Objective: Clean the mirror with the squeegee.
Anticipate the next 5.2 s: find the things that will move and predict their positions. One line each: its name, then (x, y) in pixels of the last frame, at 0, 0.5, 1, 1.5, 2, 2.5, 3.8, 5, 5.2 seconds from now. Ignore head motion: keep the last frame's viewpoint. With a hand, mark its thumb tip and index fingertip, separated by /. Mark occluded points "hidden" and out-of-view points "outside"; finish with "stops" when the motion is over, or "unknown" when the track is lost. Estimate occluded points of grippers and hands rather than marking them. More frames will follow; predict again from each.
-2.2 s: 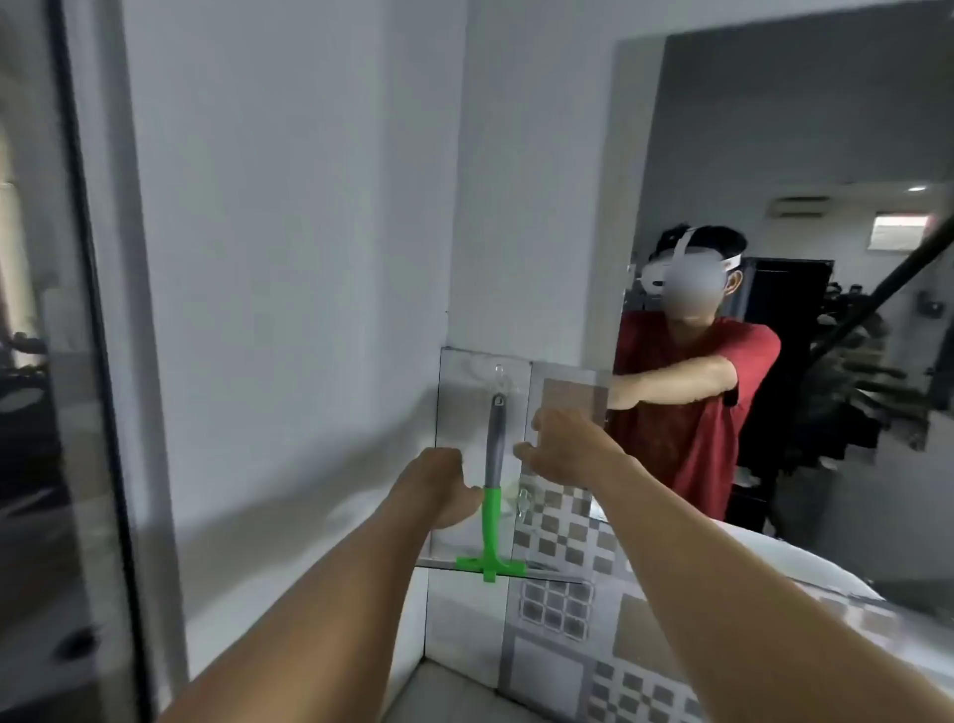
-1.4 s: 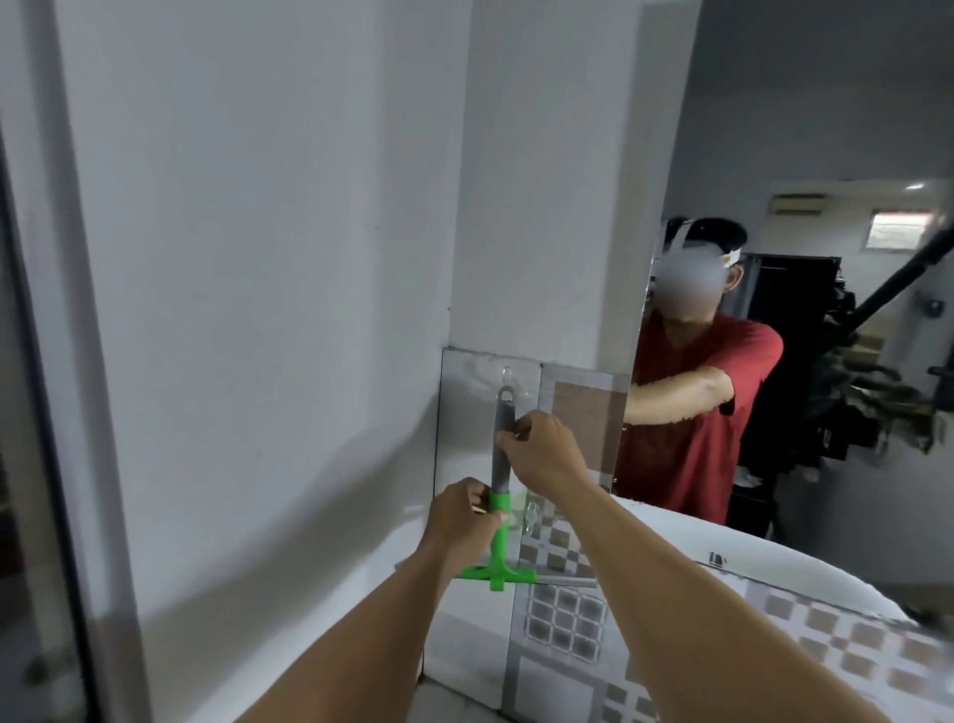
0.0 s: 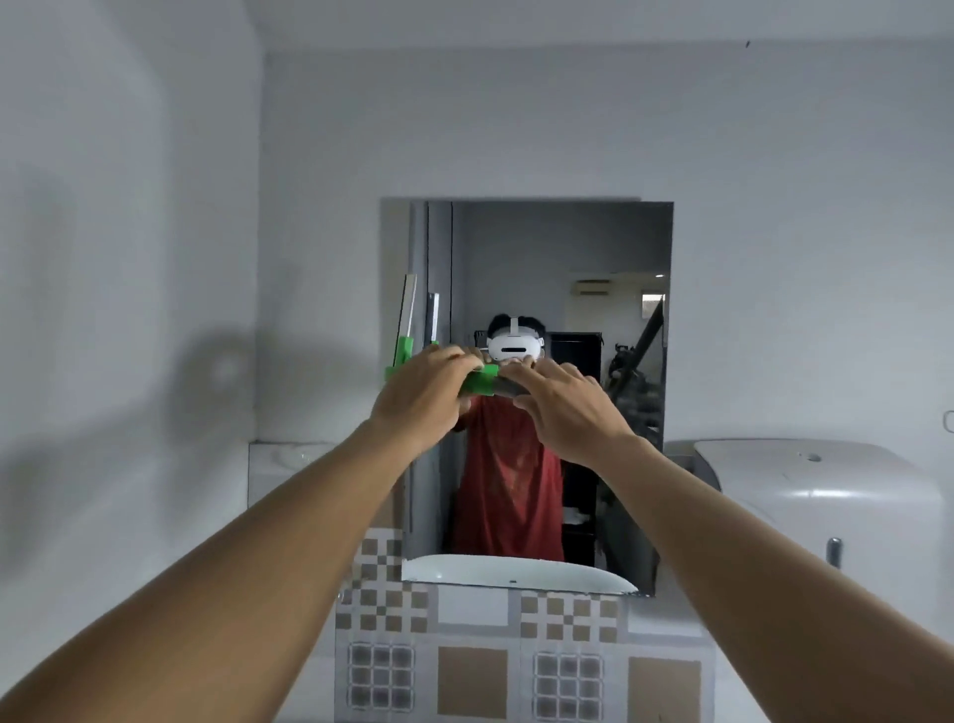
green squeegee with grey handle: (465, 380) (473, 298) (462, 288) (512, 277) (581, 278) (629, 284) (606, 369) (477, 390) (489, 397)
left hand: (464, 387)/(476, 367) (477, 444)/(482, 386) (470, 443)/(484, 386) (470, 444)/(482, 386) (469, 446)/(481, 387) (467, 451)/(480, 390) (457, 465)/(465, 412) (427, 496)/(442, 448) (416, 518)/(435, 474)
right hand: (515, 395)/(502, 368) (533, 311)/(497, 276) (521, 290)/(481, 262) (574, 287)/(538, 254) (650, 296)/(613, 263) (696, 321)/(668, 285) (605, 438)/(621, 391) (488, 442)/(502, 406) (526, 444)/(521, 401)

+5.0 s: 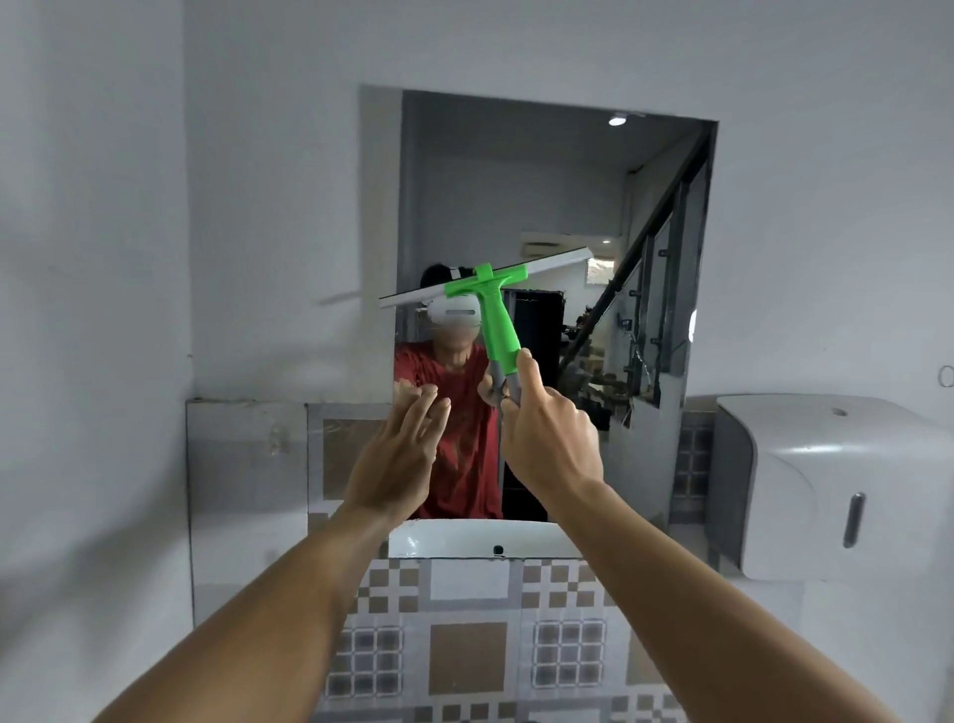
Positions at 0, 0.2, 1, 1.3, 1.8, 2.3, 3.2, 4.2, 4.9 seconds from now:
green squeegee with grey handle: (501, 331) (514, 341) (613, 347) (646, 355) (595, 430) (472, 411) (572, 458) (630, 526) (568, 566)
left hand: (421, 460)/(439, 404) (408, 485)/(431, 435) (447, 387)/(448, 354) (455, 296)/(468, 241) (450, 281)/(464, 231) (433, 263)/(462, 231) (449, 365)/(440, 321) (449, 382)/(446, 330) (452, 374)/(445, 312)
right hand: (510, 395)/(525, 352) (555, 397)/(548, 346) (693, 399)/(658, 338) (691, 424)/(681, 361) (566, 491)/(587, 468) (447, 476)/(483, 438) (640, 518)/(609, 459) (646, 611)/(664, 550) (526, 627)/(545, 603)

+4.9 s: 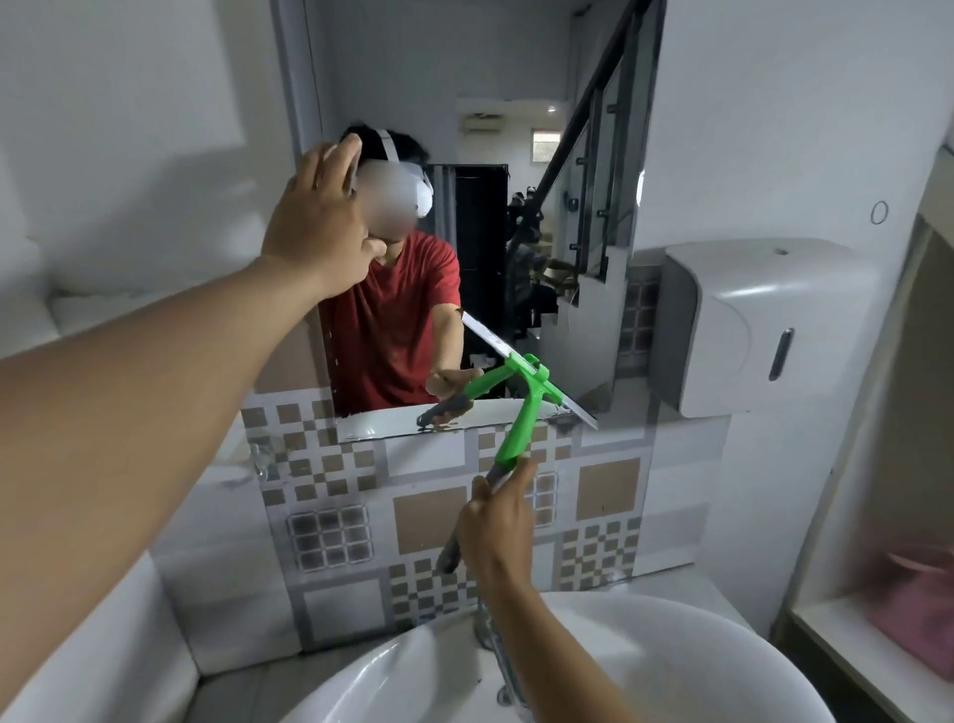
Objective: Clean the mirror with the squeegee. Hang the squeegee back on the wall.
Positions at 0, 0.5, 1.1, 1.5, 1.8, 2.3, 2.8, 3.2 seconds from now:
green squeegee with grey handle: (520, 426) (458, 441) (419, 453) (434, 484) (430, 499) (455, 459) (493, 385) (498, 399)
left hand: (379, 239)/(360, 161) (380, 242)/(367, 152) (371, 243)/(366, 191) (370, 242)/(363, 192) (370, 243)/(376, 165) (382, 267)/(386, 208) (515, 378)/(519, 357) (547, 378)/(533, 368)
right hand: (483, 485)/(500, 462) (407, 488)/(424, 480) (397, 522)/(416, 488) (426, 572)/(452, 508) (427, 592)/(450, 523) (506, 515)/(511, 485) (589, 348)/(573, 357) (562, 318)/(550, 260)

